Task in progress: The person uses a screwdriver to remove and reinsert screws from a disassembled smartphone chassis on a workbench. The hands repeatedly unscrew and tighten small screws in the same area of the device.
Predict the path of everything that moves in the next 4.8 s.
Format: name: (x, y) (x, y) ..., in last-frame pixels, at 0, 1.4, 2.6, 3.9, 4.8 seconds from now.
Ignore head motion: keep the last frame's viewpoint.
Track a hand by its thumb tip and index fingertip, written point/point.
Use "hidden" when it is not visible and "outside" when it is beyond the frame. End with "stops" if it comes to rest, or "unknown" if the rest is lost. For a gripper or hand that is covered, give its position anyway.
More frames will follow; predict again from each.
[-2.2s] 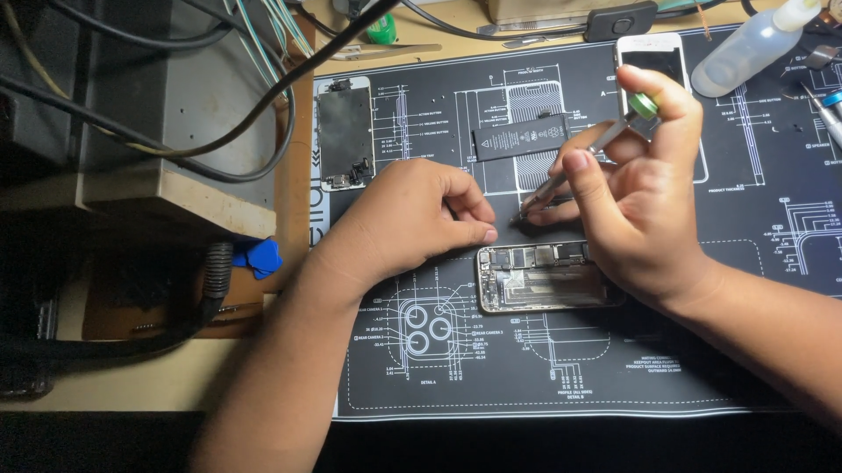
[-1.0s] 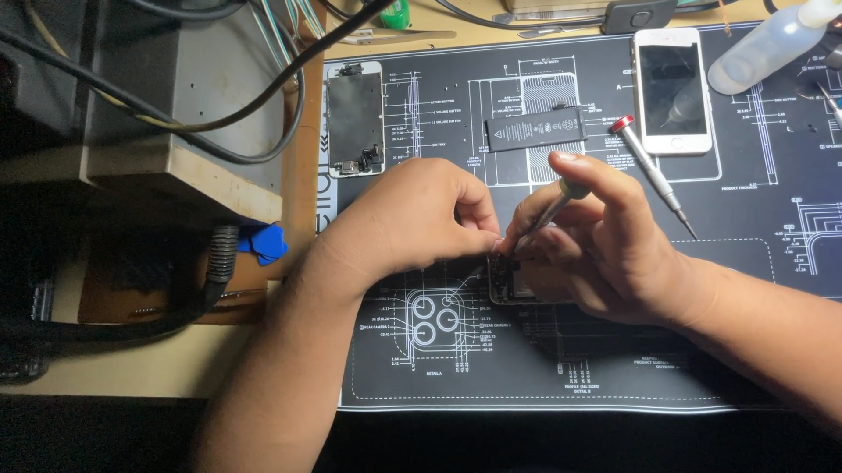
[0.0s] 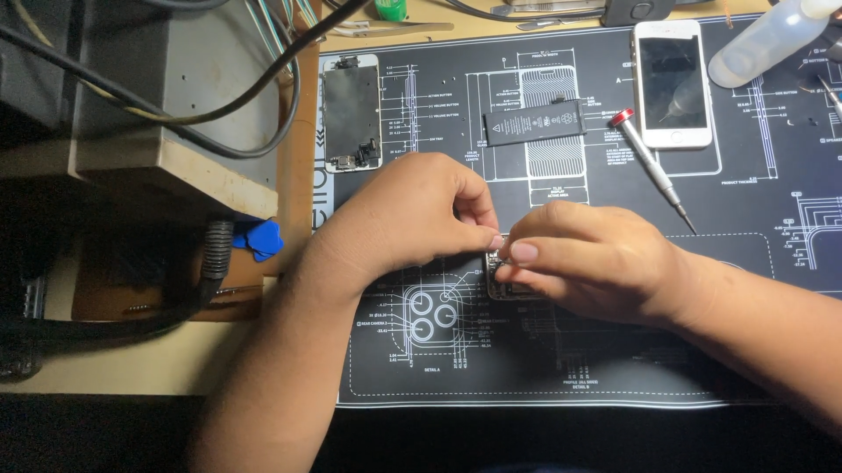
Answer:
green-capped precision screwdriver: hidden hidden (532, 169) (526, 107) (535, 122)
left hand: (493, 240)/(485, 243) (491, 242)/(486, 245) (366, 157)/(387, 166) (424, 178)/(423, 167) (431, 186)/(429, 192)
right hand: (518, 281)/(516, 248) (525, 278)/(511, 243) (521, 181)/(527, 168) (531, 109)/(533, 86) (537, 111)/(561, 46)

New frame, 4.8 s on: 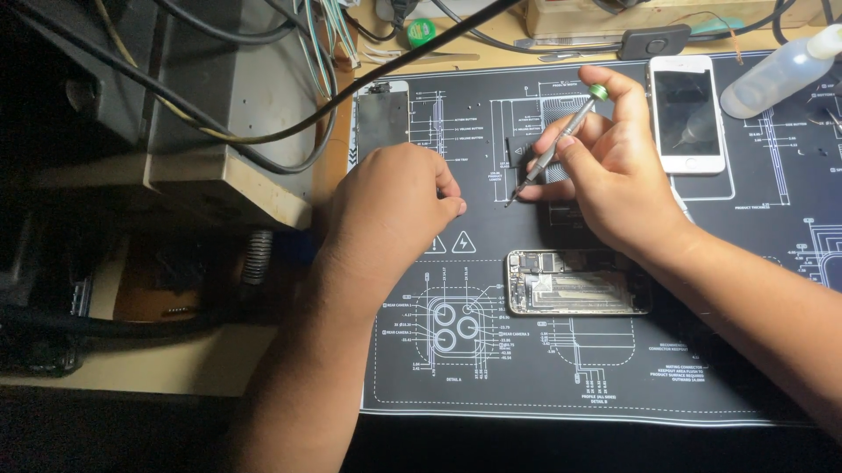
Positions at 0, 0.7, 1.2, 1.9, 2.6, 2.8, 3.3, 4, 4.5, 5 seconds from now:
green-capped precision screwdriver: (555, 147) (553, 145) (553, 147) (577, 154) (562, 255) (561, 250) (607, 224) (607, 208) (577, 229) (570, 288)
left hand: (456, 204)/(454, 209) (456, 203)/(451, 210) (457, 205)/(453, 212) (456, 204)/(451, 212) (457, 204)/(455, 216) (456, 202)/(454, 216) (468, 211)/(463, 223) (505, 256)/(491, 267) (508, 256)/(492, 258) (510, 256)/(484, 257)
right hand: (558, 137)/(581, 79) (549, 138)/(577, 78) (548, 141)/(577, 77) (571, 159)/(629, 60) (572, 266)/(604, 230) (572, 258)/(599, 220) (598, 237)/(657, 193) (596, 221)/(657, 165) (574, 242)/(613, 189) (568, 298)/(585, 272)

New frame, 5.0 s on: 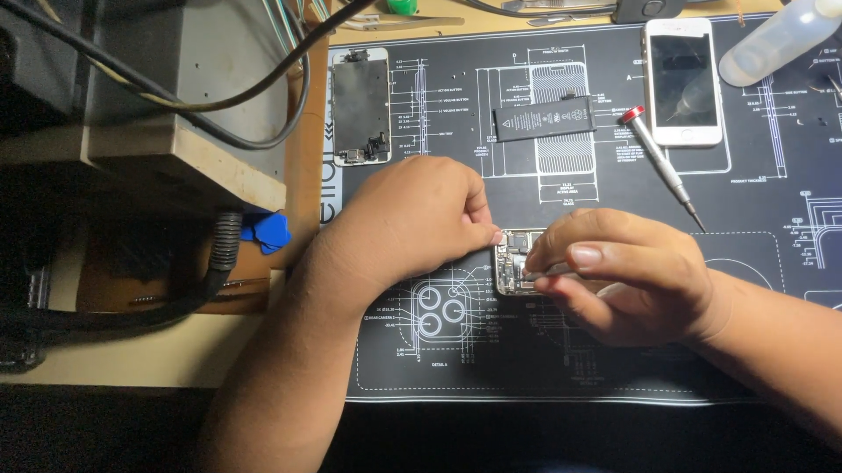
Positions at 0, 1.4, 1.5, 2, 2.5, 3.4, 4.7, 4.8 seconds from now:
green-capped precision screwdriver: (559, 269) (549, 210) (550, 209) (548, 212) (545, 210) (545, 215) stops
left hand: (497, 237)/(470, 238) (497, 236)/(468, 241) (498, 235)/(468, 242) (495, 236)/(470, 239) (478, 231)/(471, 242) (523, 232)/(591, 147) (531, 231)/(593, 118) (552, 265)/(593, 117)
right hand: (557, 280)/(576, 252) (537, 216)/(574, 163) (538, 214)/(573, 166) (532, 220)/(569, 174) (525, 225)/(563, 171) (596, 237)/(561, 181) (563, 217)/(570, 185) (568, 206)/(569, 188)

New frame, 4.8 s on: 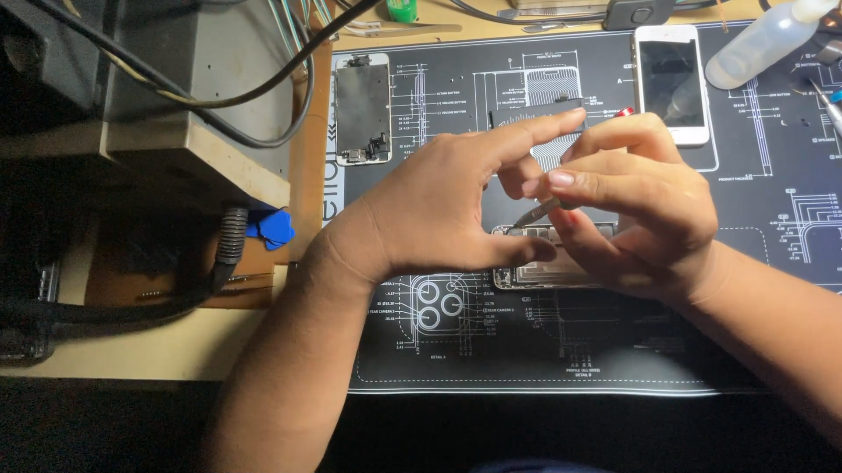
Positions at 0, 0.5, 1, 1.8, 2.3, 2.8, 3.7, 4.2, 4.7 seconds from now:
green-capped precision screwdriver: (538, 212) (537, 212) (535, 208) (543, 182) (553, 177) (540, 190) (540, 186) (584, 147) (599, 124)
left hand: (543, 256)/(579, 116) (547, 238)/(580, 121) (477, 206)/(546, 140) (454, 224)/(474, 233) (454, 225)/(476, 228) (456, 227)/(475, 232) (453, 223)/(475, 229) (466, 249)/(479, 232) (495, 289)/(481, 234)
right hand: (557, 200)/(556, 182) (536, 217)/(553, 189) (523, 210)/(557, 174) (532, 219)/(566, 127) (544, 207)/(583, 121) (535, 215)/(561, 143) (549, 204)/(565, 133) (575, 167)/(633, 74) (593, 129)/(645, 48)

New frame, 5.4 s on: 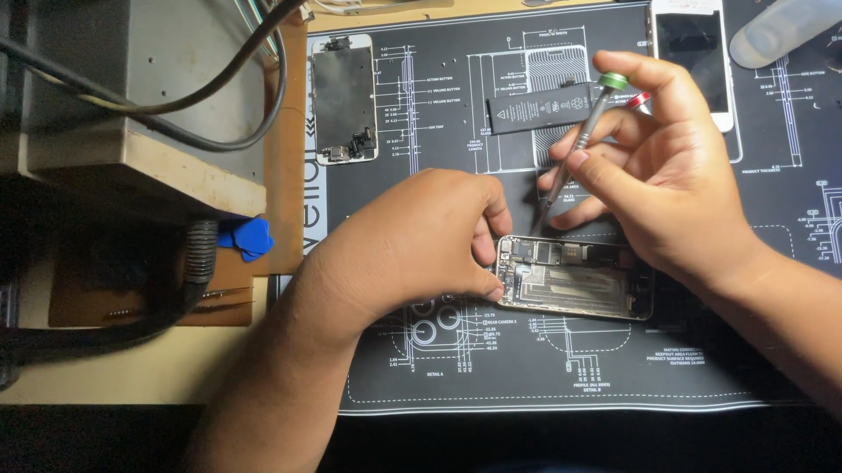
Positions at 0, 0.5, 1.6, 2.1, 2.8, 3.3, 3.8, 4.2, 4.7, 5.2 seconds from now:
green-capped precision screwdriver: (576, 147) (575, 173) stops
red-capped precision screwdriver: (645, 108) (645, 108) (688, 112) (594, 201) (560, 217) (560, 203) (568, 201) (554, 230) (542, 243) (535, 257)
left hand: (497, 301)/(499, 242) (499, 316)/(501, 244) (498, 320)/(496, 244) (499, 301)/(488, 248) (497, 317)/(486, 247) (496, 311)/(482, 248) (495, 315)/(483, 248) (485, 307)/(488, 244) (480, 307)/(491, 244) (494, 304)/(487, 248)
right hand: (569, 157)/(599, 61) (578, 178)/(565, 160) (676, 123)/(692, 116) (571, 232)/(666, 150) (549, 245)/(605, 182) (568, 230)/(606, 163) (562, 224)/(625, 157) (544, 259)/(606, 197) (539, 267)/(585, 222) (529, 276)/(561, 247)

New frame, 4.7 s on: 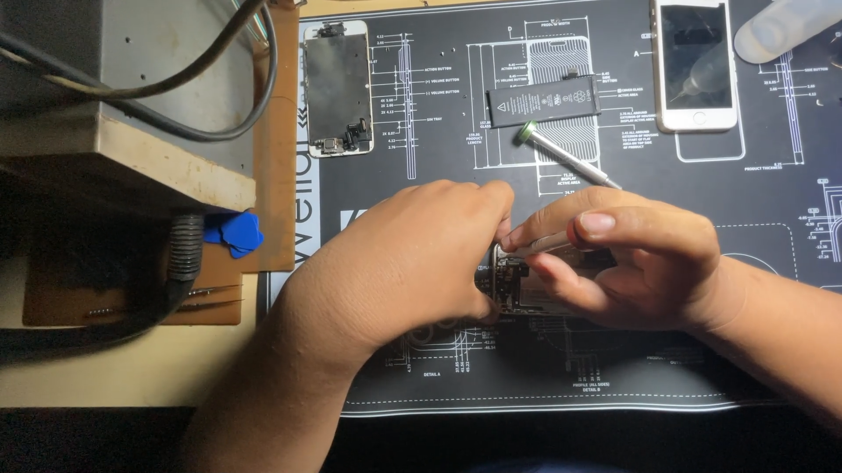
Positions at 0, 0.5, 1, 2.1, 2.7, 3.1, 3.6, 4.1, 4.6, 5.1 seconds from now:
red-capped precision screwdriver: (546, 243) (538, 257) (538, 261) (562, 242) (566, 249) (543, 258) (527, 272) (537, 258) stops
left hand: (478, 307)/(490, 243) (493, 304)/(486, 247) (488, 300)/(486, 243) (472, 289)/(486, 244) (475, 246)/(467, 251) (475, 247)/(469, 253) (467, 241)/(469, 254) (473, 245)/(467, 253) stops
right hand: (542, 267)/(593, 222) (531, 276)/(567, 248) (532, 274)/(569, 255) (551, 269)/(618, 212) (548, 275)/(618, 213) (537, 280)/(582, 235) (529, 291)/(545, 266) (538, 275)/(562, 246) (532, 280)/(564, 248) (521, 300)/(572, 241)

